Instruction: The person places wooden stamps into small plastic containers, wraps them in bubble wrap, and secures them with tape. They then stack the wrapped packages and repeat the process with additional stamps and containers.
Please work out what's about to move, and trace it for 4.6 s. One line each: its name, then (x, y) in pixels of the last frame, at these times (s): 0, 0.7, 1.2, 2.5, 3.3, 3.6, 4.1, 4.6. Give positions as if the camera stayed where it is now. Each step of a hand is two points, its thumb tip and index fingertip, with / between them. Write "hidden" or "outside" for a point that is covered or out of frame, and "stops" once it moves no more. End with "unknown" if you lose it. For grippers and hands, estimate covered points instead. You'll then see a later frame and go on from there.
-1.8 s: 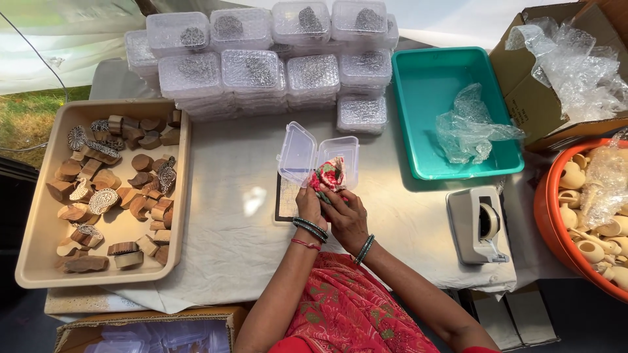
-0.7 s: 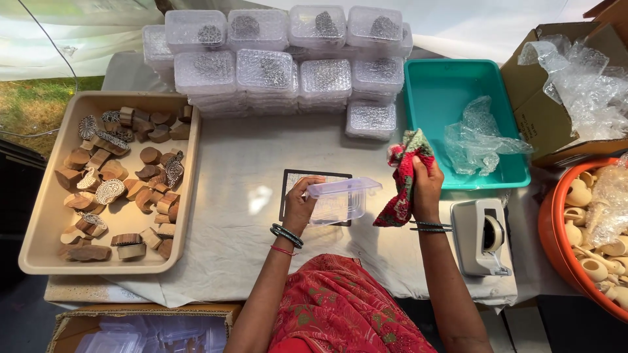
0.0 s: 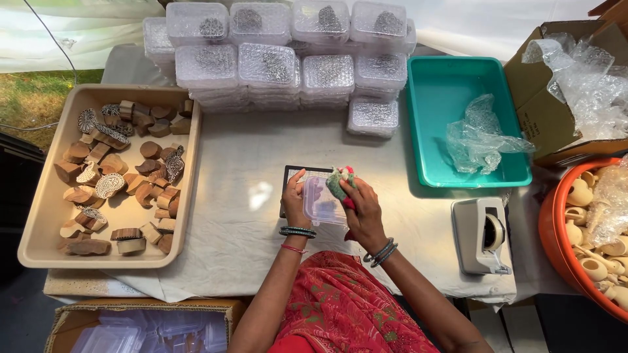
clear plastic hinged container: (325, 200) (337, 212) (327, 194) (329, 206) (317, 191) (308, 189) (343, 187) (328, 201)
red floral cloth: (342, 185) (359, 201) (383, 208) (354, 214) (351, 189) (368, 221) (341, 180) (343, 179)
left hand: (316, 185)/(304, 169) (333, 197)/(305, 160) (304, 182)/(298, 165) (314, 193)/(316, 185) (301, 186)/(303, 176) (283, 177)/(277, 165) (324, 194)/(324, 186) (333, 206)/(327, 197)
right hand: (344, 201)/(343, 181) (355, 177)/(350, 181) (380, 189)/(378, 191) (362, 185)/(356, 185) (343, 210)/(335, 191) (372, 214)/(367, 204) (323, 200)/(314, 180) (339, 184)/(334, 164)

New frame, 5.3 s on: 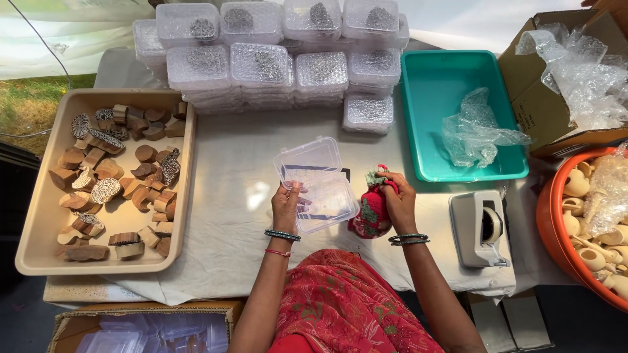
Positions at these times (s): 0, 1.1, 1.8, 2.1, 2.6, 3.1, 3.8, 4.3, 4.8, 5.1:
clear plastic hinged container: (318, 186) (312, 168) (319, 166) (318, 176) (321, 184) (322, 181) (314, 166) stops
red floral cloth: (373, 208) (360, 198) (335, 200) (401, 208) (410, 203) stops
carved wooden stamp: (140, 198) (140, 198) (140, 198) (140, 198) (140, 198) (140, 198) (140, 198) (140, 198) (140, 198) (135, 182)
left hand: (301, 184)/(303, 184) (292, 173)/(296, 173) (307, 179)/(304, 176) (298, 172)/(299, 167) (299, 177)/(290, 165) (312, 214)/(306, 194) (243, 232)/(238, 221) (125, 217)/(117, 214) (127, 194)/(107, 167) (154, 194)/(141, 182)
right hand: (384, 186)/(378, 174) (368, 189)/(364, 181) (327, 218)/(324, 206) (395, 208)/(402, 195) (343, 194)/(345, 193) (343, 192)/(350, 192) (335, 187)/(342, 183) (340, 182)/(348, 179) (344, 181)/(356, 177) (343, 183)/(355, 178)

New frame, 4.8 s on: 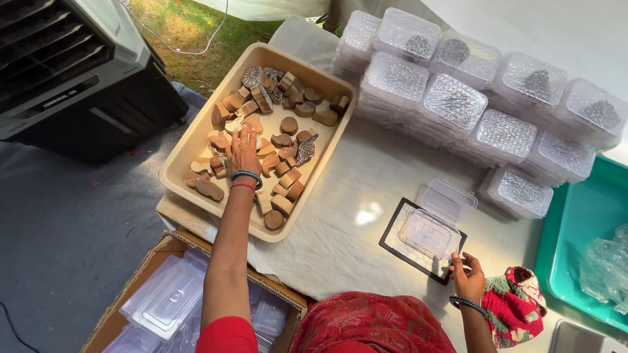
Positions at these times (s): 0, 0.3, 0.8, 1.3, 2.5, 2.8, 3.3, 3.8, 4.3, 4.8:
red floral cloth: (512, 305) (512, 305) (512, 305) (485, 296) (486, 343) (500, 338) (497, 328) (518, 352) (476, 326) (494, 338)
carved wooden stamp: (270, 165) (269, 155) (304, 182) (365, 248) (493, 319) (505, 318) (509, 327) (510, 327) (494, 328) (480, 329)
left hand: (254, 160)/(253, 129) (273, 169)/(268, 154) (297, 187)/(304, 169) (354, 234)/(367, 231) (487, 300)/(492, 298) (498, 320)/(497, 302) (508, 344)/(508, 311) (499, 330)/(500, 305) (500, 320)/(494, 289) (483, 344)/(483, 315)
right hand: (454, 254)/(464, 253) (451, 254)/(461, 253) (447, 252)/(457, 250) (480, 294)/(504, 285) outside/(524, 344) (521, 341)/(532, 330) (524, 333)/(519, 323) outside/(559, 348) (503, 327)/(498, 309) (518, 322)/(513, 316)

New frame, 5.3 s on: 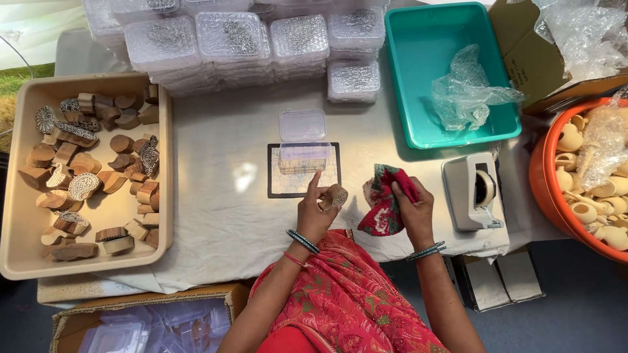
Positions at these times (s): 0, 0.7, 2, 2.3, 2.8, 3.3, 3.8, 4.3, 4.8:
clear plastic hinged container: (303, 146) (303, 146) (304, 161) (305, 161) (304, 166) (304, 170) (307, 170) (309, 159) (313, 165)
red floral cloth: (388, 200) (404, 187) stops
carved wooden stamp: (337, 197) (331, 188) (308, 166) stops
left hand: (342, 204)/(321, 170) (326, 189)/(297, 149) (292, 188)/(293, 185) (290, 187)/(291, 183) (284, 176)/(281, 157) (291, 187)/(286, 165) (295, 188)/(287, 167) (317, 190)/(306, 161) (318, 196)/(304, 168)
right hand: (397, 181)/(394, 176) (357, 190)/(359, 155) (305, 163)/(316, 150) (325, 121)/(329, 110) (319, 181)/(318, 171) (316, 190)/(320, 148) (320, 187)/(323, 152) (325, 179)/(327, 145) (470, 114)/(481, 96)

